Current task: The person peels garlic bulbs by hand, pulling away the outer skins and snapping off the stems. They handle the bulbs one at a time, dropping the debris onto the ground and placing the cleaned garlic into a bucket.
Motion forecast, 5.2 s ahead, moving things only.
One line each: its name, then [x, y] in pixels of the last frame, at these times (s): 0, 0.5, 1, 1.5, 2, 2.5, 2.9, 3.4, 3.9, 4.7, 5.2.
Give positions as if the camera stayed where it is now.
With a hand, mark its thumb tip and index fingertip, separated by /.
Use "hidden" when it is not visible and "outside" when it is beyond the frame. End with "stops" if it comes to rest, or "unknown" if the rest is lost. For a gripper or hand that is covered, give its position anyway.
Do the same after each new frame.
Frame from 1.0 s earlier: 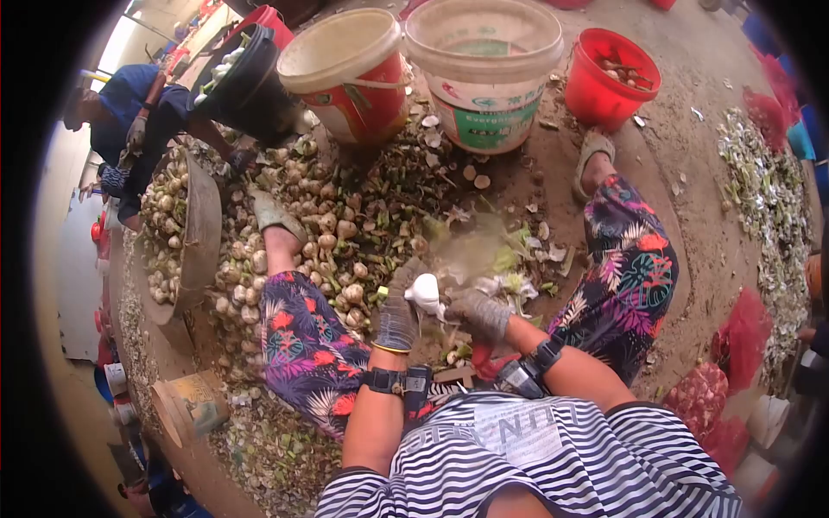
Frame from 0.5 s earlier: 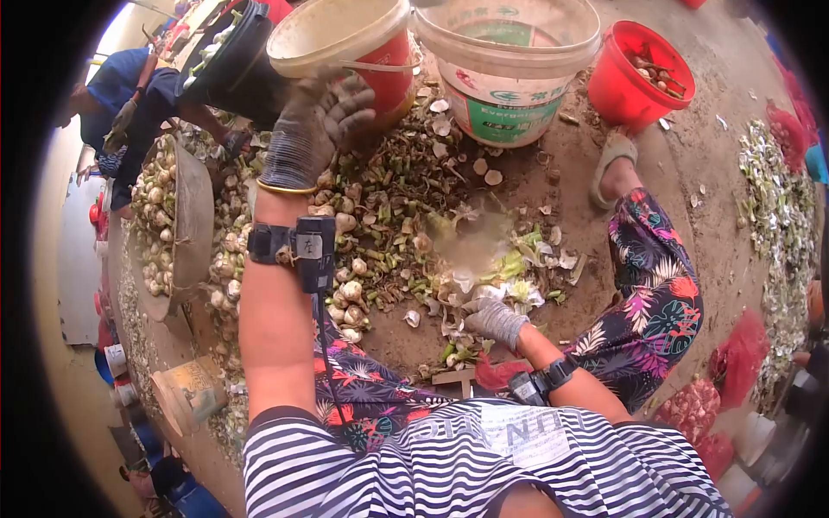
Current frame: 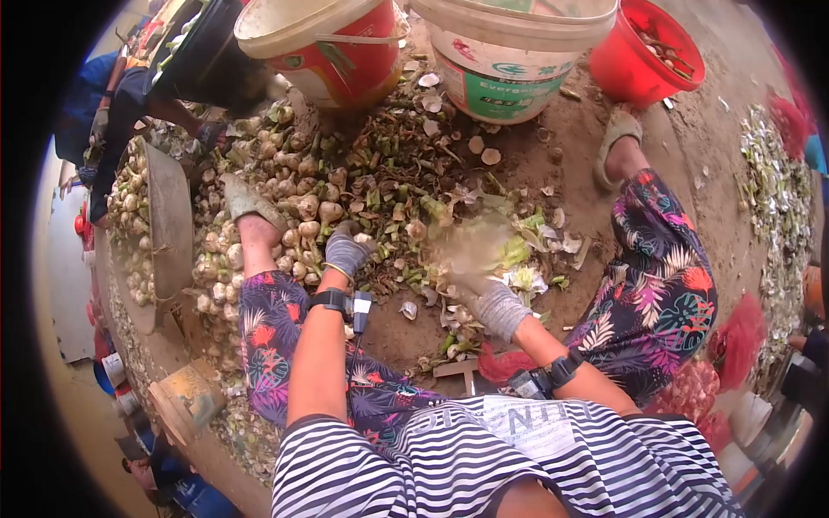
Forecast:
garlic bulb with green stem: [365, 243] [441, 322] [469, 329] [462, 324] [463, 330] [469, 331] [465, 322] [449, 333] [427, 332] [439, 344] [422, 342]
left hand: [368, 247]/[359, 230] [449, 335]/[445, 314] [478, 341]/[470, 324] [446, 321]/[461, 311] [465, 342]/[456, 326] [467, 332]/[463, 319] [461, 319]/[457, 300] [432, 313]/[439, 286] [413, 313]/[433, 284] [443, 329]/[437, 305] [402, 325]/[420, 288]
right hand: [464, 298]/[457, 280] [462, 320]/[454, 311] [490, 319]/[488, 313] [490, 322]/[482, 302] [481, 332]/[472, 315] [484, 338]/[481, 328] [482, 341]/[472, 318] [494, 304]/[494, 280] [489, 324]/[484, 309] [493, 334]/[486, 313] [472, 365]/[474, 346]

